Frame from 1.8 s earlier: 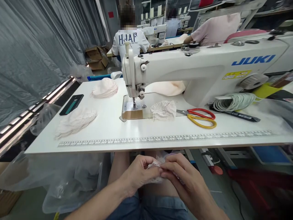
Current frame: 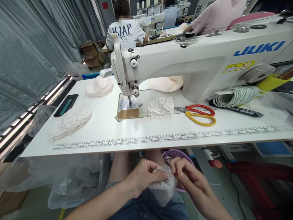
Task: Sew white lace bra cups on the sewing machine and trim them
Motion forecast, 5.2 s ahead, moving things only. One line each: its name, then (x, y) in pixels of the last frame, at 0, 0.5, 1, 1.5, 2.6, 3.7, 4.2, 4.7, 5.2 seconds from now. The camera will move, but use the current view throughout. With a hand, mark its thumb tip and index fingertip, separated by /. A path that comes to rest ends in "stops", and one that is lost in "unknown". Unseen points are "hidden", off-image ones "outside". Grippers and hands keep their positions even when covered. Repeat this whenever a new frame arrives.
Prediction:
white lace bra cup: (163, 185) (162, 173) (158, 180) (149, 174) (161, 188) (141, 191) (142, 191) (140, 191) (141, 194)
left hand: (172, 175)/(167, 181) (166, 173)/(162, 178) (160, 176)/(157, 181) (154, 187)/(158, 184) (159, 182)/(157, 186) (141, 182)/(138, 188) (144, 194)/(142, 192) (140, 200)/(137, 192) (141, 198)/(141, 192)
right hand: (178, 169)/(178, 176) (202, 177)/(191, 175) (160, 181)/(171, 187) (169, 177)/(161, 183) (157, 199)/(156, 179) (143, 192)/(151, 197) (144, 202)/(150, 198) (143, 194)/(151, 200) (144, 196)/(152, 201)

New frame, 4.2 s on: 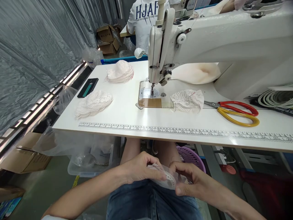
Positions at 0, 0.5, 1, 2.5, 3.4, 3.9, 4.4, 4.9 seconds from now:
white lace bra cup: (167, 177) (165, 177) (167, 180) (143, 120) (147, 102) (146, 100) (142, 88) (142, 87)
left hand: (171, 181)/(165, 178) (168, 185)/(160, 177) (171, 183)/(165, 178) (154, 104)/(149, 107) (145, 96)/(148, 94) (145, 94)/(147, 94) (148, 99)/(152, 101) (148, 97)/(150, 101)
right hand: (171, 188)/(174, 186) (170, 180)/(176, 188) (171, 183)/(177, 189) (162, 118)/(159, 117) (163, 99)/(155, 97) (165, 99)/(155, 94) (159, 97)/(155, 96) (159, 96)/(156, 96)

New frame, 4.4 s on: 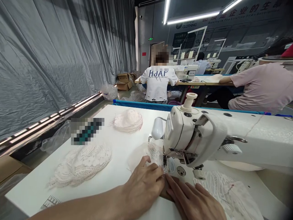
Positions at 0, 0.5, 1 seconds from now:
left hand: (158, 180)/(163, 185) (157, 175)/(160, 180) (164, 142)/(159, 143)

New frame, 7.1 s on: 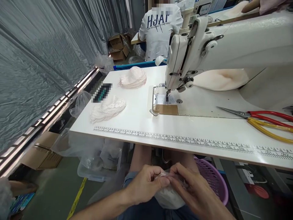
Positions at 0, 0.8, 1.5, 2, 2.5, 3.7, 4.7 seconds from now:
white lace bra cup: (168, 189) (169, 190) (166, 189) (159, 181) (150, 175) (158, 184) (156, 180)
white lace bra cup: (170, 196) (170, 195) (167, 193) (161, 186) (152, 180) (159, 188) (157, 185)
left hand: (173, 180)/(167, 187) (167, 182)/(166, 184) (167, 192)/(167, 187) (157, 184)/(152, 182) (150, 172)/(143, 172) (151, 187)/(146, 183) (156, 191)/(160, 173)
right hand: (170, 177)/(172, 182) (176, 199)/(171, 181) (174, 194)/(170, 189) (178, 190)/(176, 172) (160, 184)/(168, 190) (167, 205)/(174, 199) (164, 190)/(172, 194)

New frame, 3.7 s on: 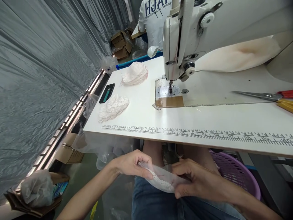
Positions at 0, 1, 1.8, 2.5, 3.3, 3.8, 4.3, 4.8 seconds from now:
white lace bra cup: (163, 178) (161, 174) (167, 181) (171, 186) (172, 184) stops
white lace bra cup: (164, 182) (162, 178) (168, 184) (172, 190) (174, 188) stops
left hand: (154, 180)/(151, 176) (159, 183)/(166, 167) (164, 186)/(167, 179) (167, 190)/(167, 185) (169, 193)/(170, 183) (170, 189)/(172, 182) (172, 183)/(167, 182) (175, 190)/(173, 186)
right hand: (172, 198)/(181, 193) (170, 184)/(179, 187) (177, 191)/(184, 201) (170, 189)/(183, 195) (176, 187)/(190, 196) (177, 187)/(185, 194) (174, 187)/(182, 190) (175, 187)/(180, 192)

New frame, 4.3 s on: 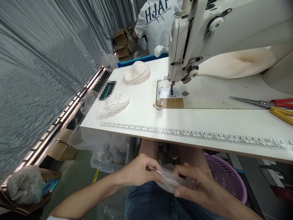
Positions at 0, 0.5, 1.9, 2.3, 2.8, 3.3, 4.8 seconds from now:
left hand: (170, 181)/(164, 180) (172, 188)/(170, 184) (170, 182)/(166, 181) (170, 178)/(166, 178) (165, 161)/(165, 177) (170, 177)/(168, 177) (170, 185)/(167, 182)
right hand: (171, 186)/(178, 189) (172, 186)/(176, 190) (175, 184)/(178, 192) (177, 185)/(176, 187) (175, 185)/(180, 187) (177, 186)/(174, 179) (175, 178)/(178, 179)

